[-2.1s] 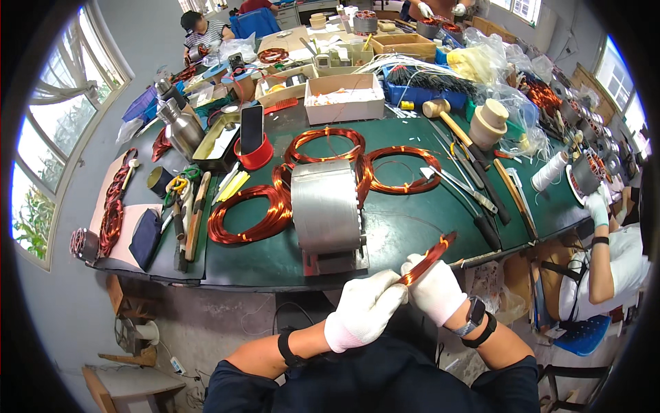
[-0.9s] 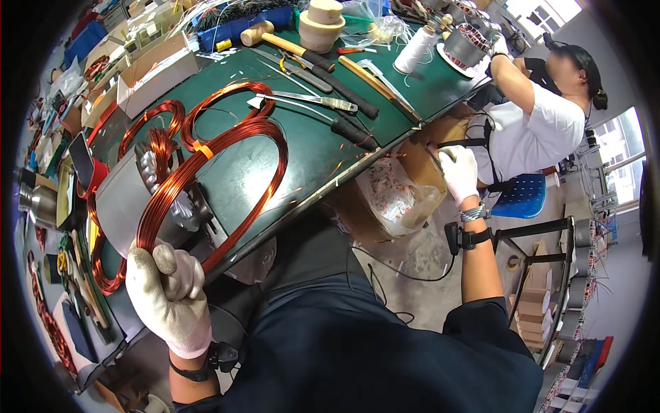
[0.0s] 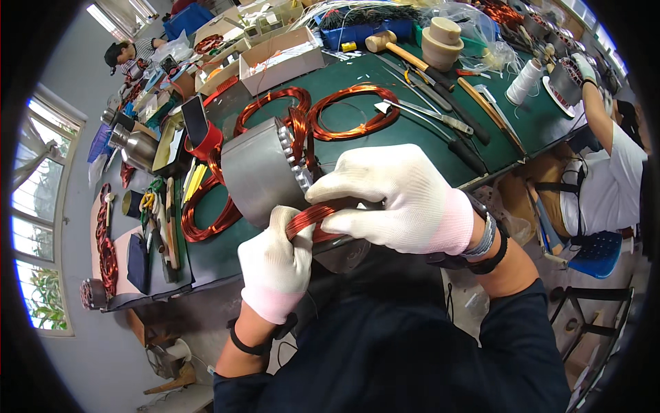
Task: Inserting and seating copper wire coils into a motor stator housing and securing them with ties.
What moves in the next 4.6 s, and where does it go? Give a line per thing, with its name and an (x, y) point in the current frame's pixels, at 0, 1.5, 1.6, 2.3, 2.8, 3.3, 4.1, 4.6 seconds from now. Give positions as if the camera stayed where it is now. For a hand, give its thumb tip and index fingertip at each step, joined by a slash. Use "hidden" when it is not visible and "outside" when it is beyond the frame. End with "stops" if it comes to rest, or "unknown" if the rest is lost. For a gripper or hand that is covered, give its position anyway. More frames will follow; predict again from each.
copper wire coil: (315, 220) (383, 190) (388, 178) (372, 139) (366, 146) (354, 135) (318, 157) (314, 162)
left hand: (305, 224)/(300, 217) (258, 247)/(264, 246) (233, 245)/(242, 246) unknown
right hand: (338, 227)/(320, 202) (367, 231)/(359, 185) (371, 217)/(369, 161) (348, 157)/(336, 131) (336, 167)/(324, 142) (323, 177)/(296, 148) (340, 174)/(337, 133) (324, 162)/(321, 142)

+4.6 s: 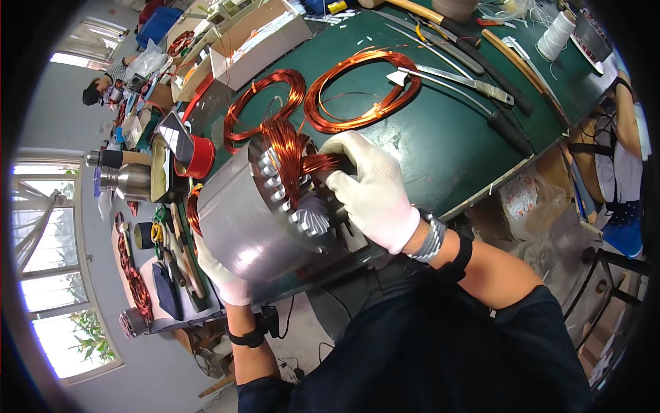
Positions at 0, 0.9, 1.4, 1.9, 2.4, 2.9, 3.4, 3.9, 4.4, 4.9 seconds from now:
copper wire coil: (323, 167) (310, 171) (314, 180) (318, 170) (313, 128) (336, 138) (318, 161) (317, 155) stops
left hand: (223, 231)/(202, 215) (233, 221)/(202, 198) (235, 216)/(207, 199) unknown
right hand: (334, 172)/(326, 149) (328, 162)/(331, 146) (289, 98)/(299, 140) (269, 97)/(271, 137) (253, 116)/(257, 136) (258, 99)/(257, 134) (319, 148)/(318, 145) (301, 124)/(296, 118) (349, 124)/(330, 103) (283, 110)/(258, 104)

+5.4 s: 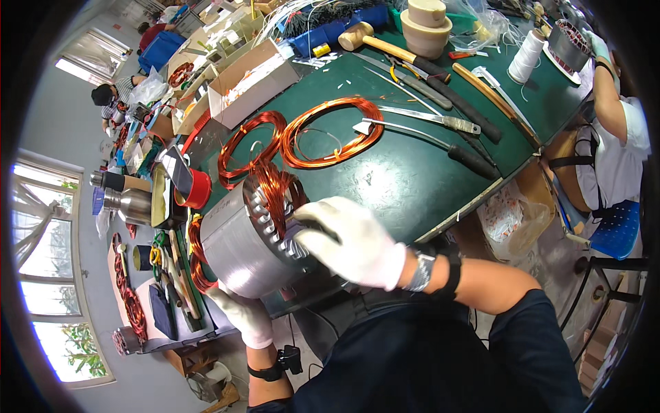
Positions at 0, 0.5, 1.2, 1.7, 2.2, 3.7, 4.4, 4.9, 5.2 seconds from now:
flat metal blade with taped handle: (432, 118) (432, 118) (425, 110) (359, 204) (331, 205) (564, 177) hidden hidden hidden
left hand: (211, 286)/(220, 261) (209, 277)/(221, 240) (259, 283)/(255, 273) (240, 310)/(236, 294) (233, 328)/(229, 317) (245, 285)/(239, 272) (278, 278)/(269, 263) (287, 275)/(272, 264) (291, 276)/(273, 263)
right hand: (302, 232)/(305, 214) (275, 241)/(283, 219) (454, 125)/(453, 119) (409, 195)/(385, 196) (360, 210)/(391, 186) (567, 184)/(567, 148) (368, 196)/(366, 181) (397, 212)/(373, 204) (399, 205)/(382, 193)

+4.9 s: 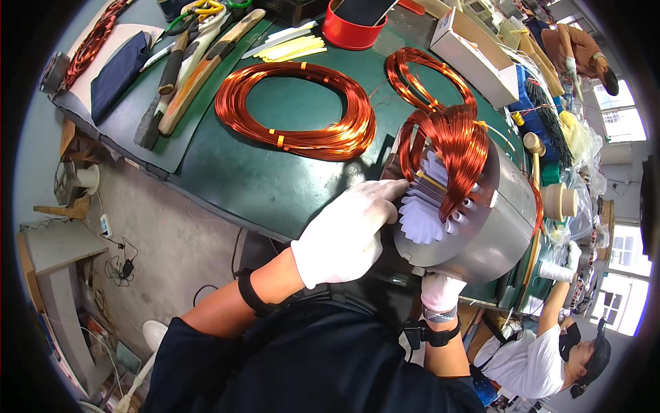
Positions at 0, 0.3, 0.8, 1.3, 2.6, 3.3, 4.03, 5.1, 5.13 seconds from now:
black-handled rod tool with wedge tip: (496, 240) (496, 240) (496, 240) (503, 249) (470, 229) (447, 210) (474, 234) (468, 223) (467, 221)
left hand: (370, 225)/(391, 210) (371, 230)/(393, 211) (350, 223)/(368, 196) (305, 206)/(317, 203) (303, 211)/(309, 195) (311, 206)/(307, 172) (299, 210)/(298, 178) (310, 200)/(313, 177) (309, 199)/(312, 175)
right hand: (461, 264)/(451, 240) (457, 258)/(448, 233) (470, 256)/(478, 244) (509, 284)/(518, 273) (501, 250)/(512, 248) (476, 238)/(480, 232) (507, 258)/(517, 257) (501, 246)/(509, 244) (500, 247)/(508, 244)

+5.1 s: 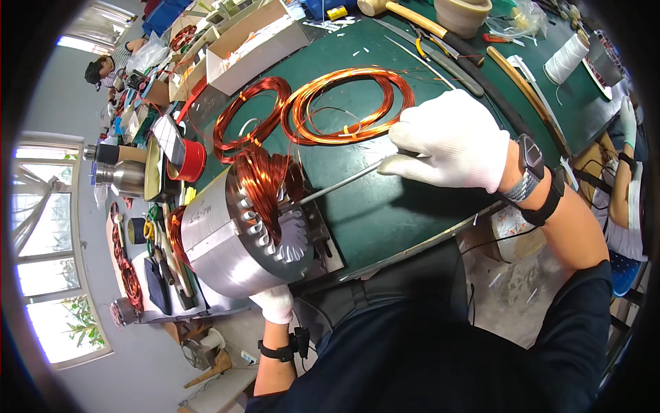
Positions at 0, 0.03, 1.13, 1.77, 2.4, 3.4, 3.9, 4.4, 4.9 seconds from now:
black-handled rod tool with wedge tip: (359, 174) (356, 174) (357, 178) (376, 174) (376, 184) hidden hidden (367, 160) (385, 150)
left hand: (268, 267)/(255, 255) (267, 267)/(253, 255) (270, 272)/(257, 256) (261, 278)/(256, 259) (272, 273)/(255, 262) (295, 267)/(262, 235) (292, 267)/(253, 236) (188, 207)/(188, 206) (177, 214)/(180, 214)
right hand: (387, 169)/(411, 144) (386, 170)/(409, 145) (389, 167)/(413, 146) (419, 162)/(444, 142) (416, 173)/(430, 154) (411, 152)/(421, 140) (392, 173)/(400, 153) (396, 185)/(379, 156) (392, 170)/(369, 138)

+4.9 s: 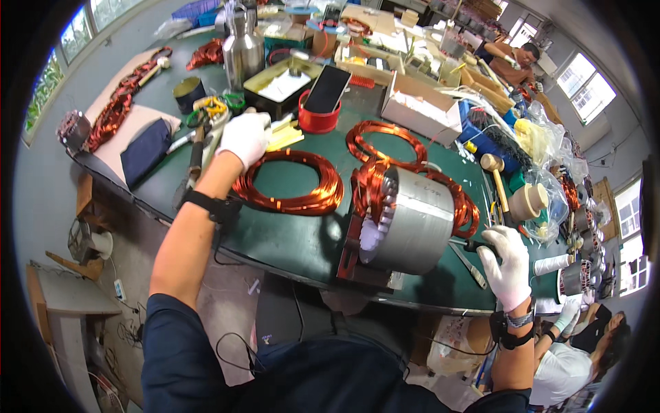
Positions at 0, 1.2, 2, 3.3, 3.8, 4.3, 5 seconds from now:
black-handled rod tool with wedge tip: (464, 243) (441, 249) (424, 229) (490, 259) stops
yellow insulation strip: (276, 125) (328, 210) hidden hidden hidden hidden hidden
left hand: (268, 130)/(263, 132) (324, 205)/(312, 206) (317, 193)/(305, 201) (326, 198)/(336, 181) (316, 201)/(325, 183) (316, 213)/(315, 202) (290, 192)/(292, 180)
right hand: (481, 253)/(486, 234) (457, 251)/(475, 255) (461, 247)/(472, 249) (449, 199)/(454, 175) (398, 188)/(400, 162) (437, 261)/(434, 253) (388, 271)/(405, 236)

